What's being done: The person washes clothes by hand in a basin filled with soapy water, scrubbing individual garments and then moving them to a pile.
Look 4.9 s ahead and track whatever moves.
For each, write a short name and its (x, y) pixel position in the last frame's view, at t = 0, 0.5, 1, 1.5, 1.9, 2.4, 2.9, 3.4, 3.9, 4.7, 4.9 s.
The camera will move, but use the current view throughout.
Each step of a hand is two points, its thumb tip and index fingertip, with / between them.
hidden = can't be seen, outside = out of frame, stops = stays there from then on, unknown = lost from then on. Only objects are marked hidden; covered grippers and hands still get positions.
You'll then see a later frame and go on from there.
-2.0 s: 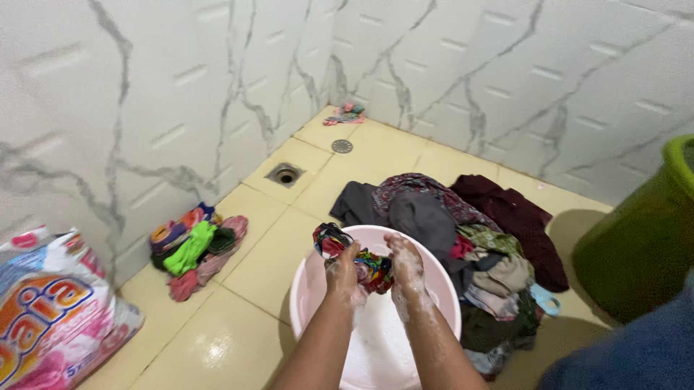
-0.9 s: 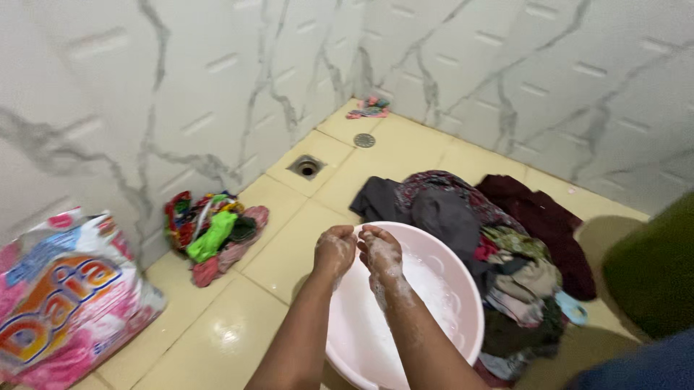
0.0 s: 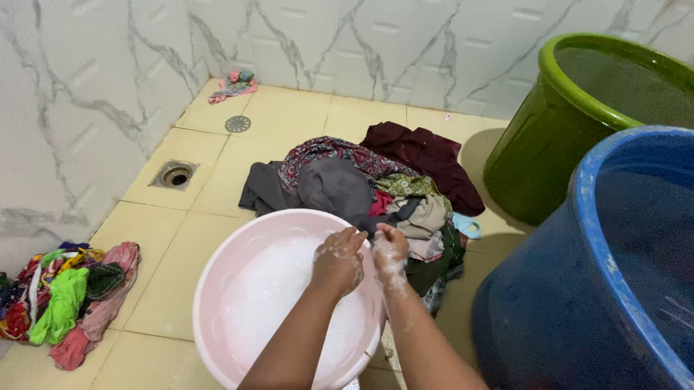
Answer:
pale pink-grey garment with colorful trim: (426, 248) (426, 248) (429, 249) (413, 236) (413, 216) (411, 192) (380, 169) (265, 234) (268, 288) (274, 267) (264, 293)
left hand: (358, 255)/(363, 233) (379, 263)/(384, 241) (378, 265)/(382, 245) (377, 264)/(379, 246) (381, 256)/(379, 237) (405, 192)/(410, 187) (353, 161)/(367, 138) (243, 228)/(240, 207) (268, 240)/(276, 239) (262, 236)/(255, 210) (275, 242)/(265, 224)
right hand: (378, 231)/(378, 225) (411, 262)/(412, 256) (416, 261)/(416, 255) (421, 234)/(420, 233) (435, 192)/(433, 189) (460, 169)/(452, 152) (384, 225)/(387, 212) (331, 227)/(333, 188) (312, 243)/(309, 242) (317, 248)/(312, 235) (312, 263)/(312, 257)

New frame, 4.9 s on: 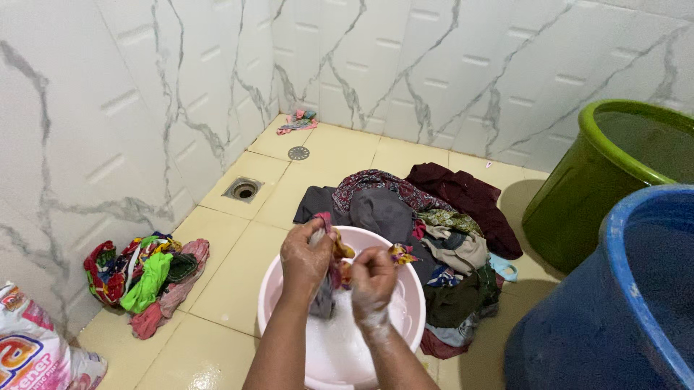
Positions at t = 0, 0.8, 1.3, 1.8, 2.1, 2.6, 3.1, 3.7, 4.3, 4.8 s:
pale pink-grey garment with colorful trim: (334, 265) (333, 285) (338, 286) (329, 292) (337, 288) (344, 292) (342, 296) (349, 290) (342, 268) (338, 281)
left hand: (332, 238)/(323, 224) (319, 243)/(326, 240) (317, 249)/(320, 245) (331, 275)/(330, 257) (315, 257)/(317, 249) (332, 265)/(333, 252) (328, 266)/(328, 258) (332, 269)/(350, 263) (301, 274)/(306, 281) (336, 241)/(347, 236)
right hand: (357, 260)/(357, 256) (332, 291)/(332, 282) (333, 288)/(334, 272) (348, 273)/(341, 265) (342, 287)/(336, 275) (346, 285)/(348, 279) (340, 287)/(347, 280) (370, 252)/(362, 253) (439, 201)/(435, 204) (348, 255)/(349, 243)

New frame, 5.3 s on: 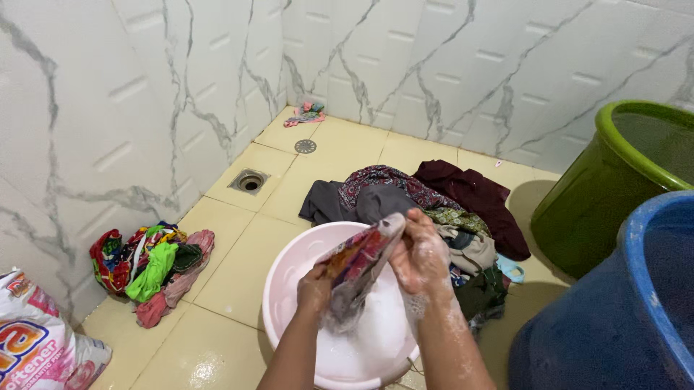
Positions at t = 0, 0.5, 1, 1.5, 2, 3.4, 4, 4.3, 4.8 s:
pale pink-grey garment with colorful trim: (354, 271) (347, 281) (347, 291) (350, 302) (352, 273) (359, 292) (349, 230) (355, 245) (356, 271)
left hand: (337, 270)/(330, 261) (324, 250)/(324, 237) (349, 310)/(350, 290) (342, 323)/(344, 313) (341, 273)/(346, 259) (327, 293)/(323, 297) (330, 152)/(322, 140) (360, 188)/(375, 152) (360, 217)/(362, 207)
right hand: (407, 218)/(408, 212) (392, 282)/(383, 276) (363, 303)/(364, 297) (363, 313)/(362, 312) (369, 251)/(367, 250) (368, 265)/(359, 272) (405, 142)/(395, 140) (373, 171)/(365, 165) (391, 231)/(391, 230)

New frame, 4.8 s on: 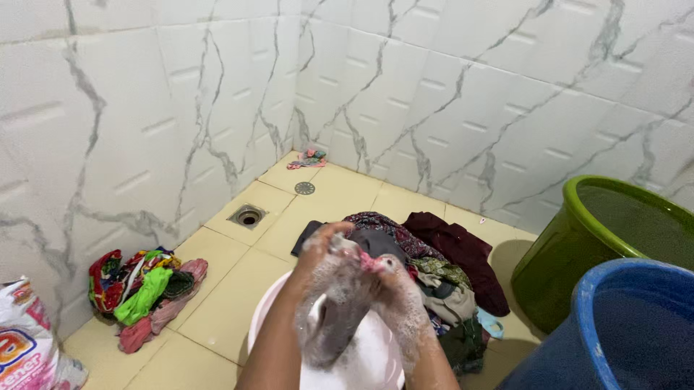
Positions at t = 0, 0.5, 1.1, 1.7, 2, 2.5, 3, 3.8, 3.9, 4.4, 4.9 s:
pale pink-grey garment with colorful trim: (342, 301) (332, 325) (334, 321) (318, 329) (325, 331) (333, 330) (323, 346) (340, 344) (331, 340) (343, 312) (353, 328)
left hand: (350, 252)/(353, 243) (359, 282)/(363, 283) (354, 292)/(360, 283) (325, 234)/(317, 261) (344, 249)/(330, 273) (362, 298)/(364, 301) (378, 308)/(373, 301) (343, 272)/(341, 287) (356, 281)/(360, 283) (358, 273)/(350, 266) (346, 269)/(353, 261)
right hand: (376, 267)/(376, 266) (375, 281)/(367, 282) (353, 290)/(342, 297) (346, 325)/(350, 328) (342, 309)/(341, 311) (358, 291)/(338, 288) (387, 285)/(369, 280) (360, 279)/(343, 281) (389, 277)/(373, 276) (366, 252)/(358, 260) (385, 272)/(376, 278)

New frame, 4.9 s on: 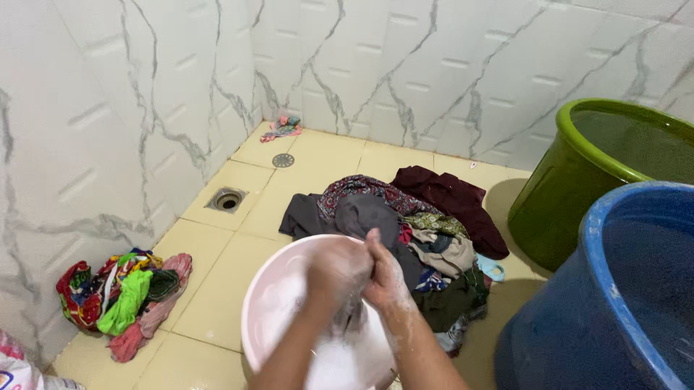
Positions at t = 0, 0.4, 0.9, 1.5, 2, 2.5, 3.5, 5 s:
pale pink-grey garment with colorful trim: (347, 298) (319, 315) (334, 316) (350, 301) (336, 289) (331, 291) (339, 321) (332, 294)
left hand: (330, 239)/(336, 229) (358, 270)/(366, 275) (380, 274)/(379, 276) (351, 262)/(359, 246) (336, 226)/(336, 236) (329, 231)/(321, 235) (380, 281)/(381, 279) (328, 252)/(329, 255)
right hand: (373, 235)/(365, 243) (355, 245)/(344, 254) (385, 241)/(369, 246) (372, 236)/(352, 243) (362, 231)/(339, 241) (345, 275)/(333, 278) (365, 246)/(354, 258) (364, 237)/(357, 252)

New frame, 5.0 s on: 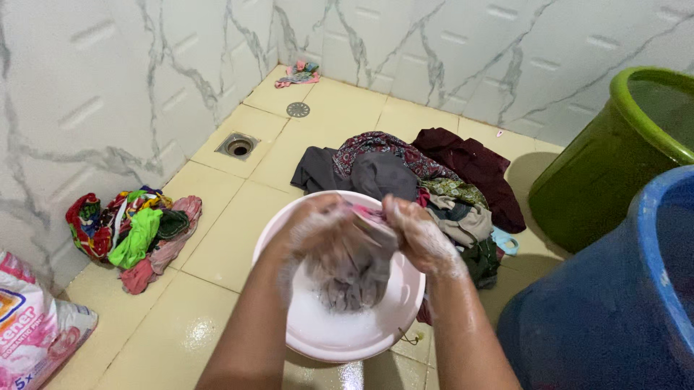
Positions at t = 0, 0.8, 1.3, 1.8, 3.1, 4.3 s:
pale pink-grey garment with colorful trim: (350, 260) (349, 281) (349, 286) (344, 281) (358, 273) (383, 274)
left hand: (351, 217)/(351, 221) (423, 259)/(410, 251) (398, 259)/(407, 248) (390, 256)/(402, 244) (375, 241)/(369, 218) (417, 224)/(409, 233)
right hand: (390, 205)/(379, 220) (394, 210)/(381, 217) (398, 211)/(384, 218) (386, 217)/(370, 225) (379, 191)/(365, 216) (380, 218)/(364, 222)

